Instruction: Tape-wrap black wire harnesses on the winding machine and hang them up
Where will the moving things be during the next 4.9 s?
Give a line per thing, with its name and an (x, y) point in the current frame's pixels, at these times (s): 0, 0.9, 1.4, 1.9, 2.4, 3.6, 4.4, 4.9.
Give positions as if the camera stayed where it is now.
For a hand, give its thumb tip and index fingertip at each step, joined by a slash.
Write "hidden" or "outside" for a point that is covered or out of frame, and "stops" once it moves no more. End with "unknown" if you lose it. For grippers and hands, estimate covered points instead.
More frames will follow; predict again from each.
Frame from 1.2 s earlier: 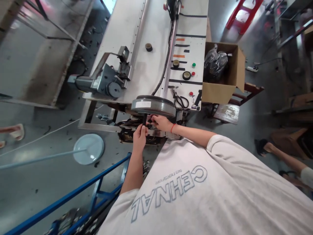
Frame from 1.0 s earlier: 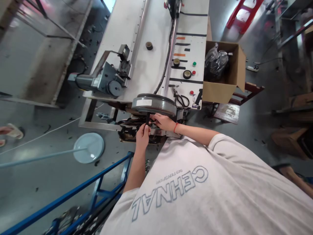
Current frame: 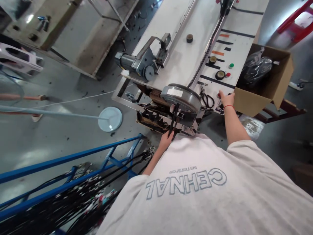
black wire harness: (173, 121) (173, 120) (170, 123) (166, 127) (170, 122) (172, 121) stops
left hand: (174, 132)/(172, 136) (175, 124)/(174, 128) (171, 127)/(170, 131) (165, 134)/(164, 139) (172, 125)/(171, 129) (173, 125)/(172, 129) (165, 115)/(170, 116) (178, 124)/(177, 127)

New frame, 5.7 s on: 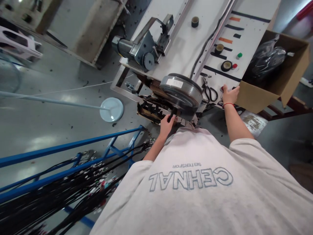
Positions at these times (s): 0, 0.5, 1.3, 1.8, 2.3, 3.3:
left hand: (174, 116)/(173, 119) (168, 117)/(171, 122) (173, 113)/(175, 118) (169, 117)/(172, 122) (169, 118)/(172, 124) (170, 110)/(176, 119)

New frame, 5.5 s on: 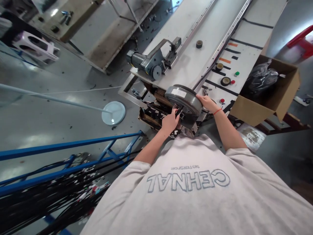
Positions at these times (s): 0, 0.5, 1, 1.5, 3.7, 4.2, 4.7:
black wire harness: (178, 112) (167, 104) (167, 104) (166, 111) (171, 128) (169, 122) (96, 150)
black-handled scissors: hidden (206, 106) (184, 131) (212, 100) stops
left hand: (180, 116)/(177, 111) (169, 105)/(164, 107) (169, 104)/(163, 107) (166, 111)/(158, 119) (166, 133)/(167, 144) (162, 126)/(168, 135) (87, 167)/(119, 155)
right hand: (196, 95)/(200, 105) (204, 116)/(207, 114) (178, 120)/(181, 134) (195, 105)/(196, 114) (181, 75)/(181, 80) unknown

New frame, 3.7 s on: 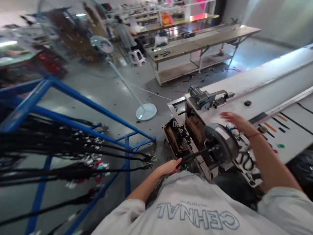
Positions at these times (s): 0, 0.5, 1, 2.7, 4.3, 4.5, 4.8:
black wire harness: (191, 157) (193, 151) (148, 141) hidden hidden hidden hidden
black wire harness: hidden hidden hidden (89, 194) (194, 148) (199, 142) (198, 140)
left hand: (185, 159)/(179, 171) (185, 150)/(186, 162) (139, 149)/(153, 154) (17, 186)/(59, 183) (184, 150)/(178, 154) (197, 140)/(195, 145) (199, 142)/(200, 142)

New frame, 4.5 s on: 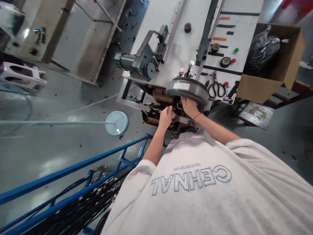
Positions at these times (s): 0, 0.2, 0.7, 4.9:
left hand: (171, 107)/(173, 112) (174, 107)/(175, 106) (177, 112)/(174, 109) unknown
right hand: (180, 99)/(180, 99) (182, 108)/(182, 108) (186, 108)/(184, 107) (226, 60)/(232, 53)

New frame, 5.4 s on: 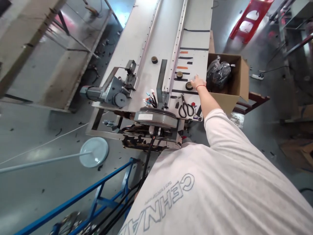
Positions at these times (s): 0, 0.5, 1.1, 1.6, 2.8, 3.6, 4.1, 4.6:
black wire harness: hidden (152, 142) (154, 135) (155, 138) (153, 150) (158, 134) (156, 140) (154, 146)
right hand: (190, 80)/(195, 75) (194, 101)/(205, 96) (194, 97)/(206, 93) (195, 98)/(207, 93) (195, 97)/(206, 94) (194, 97)/(206, 94) (196, 96)/(206, 94) (194, 97)/(206, 94)

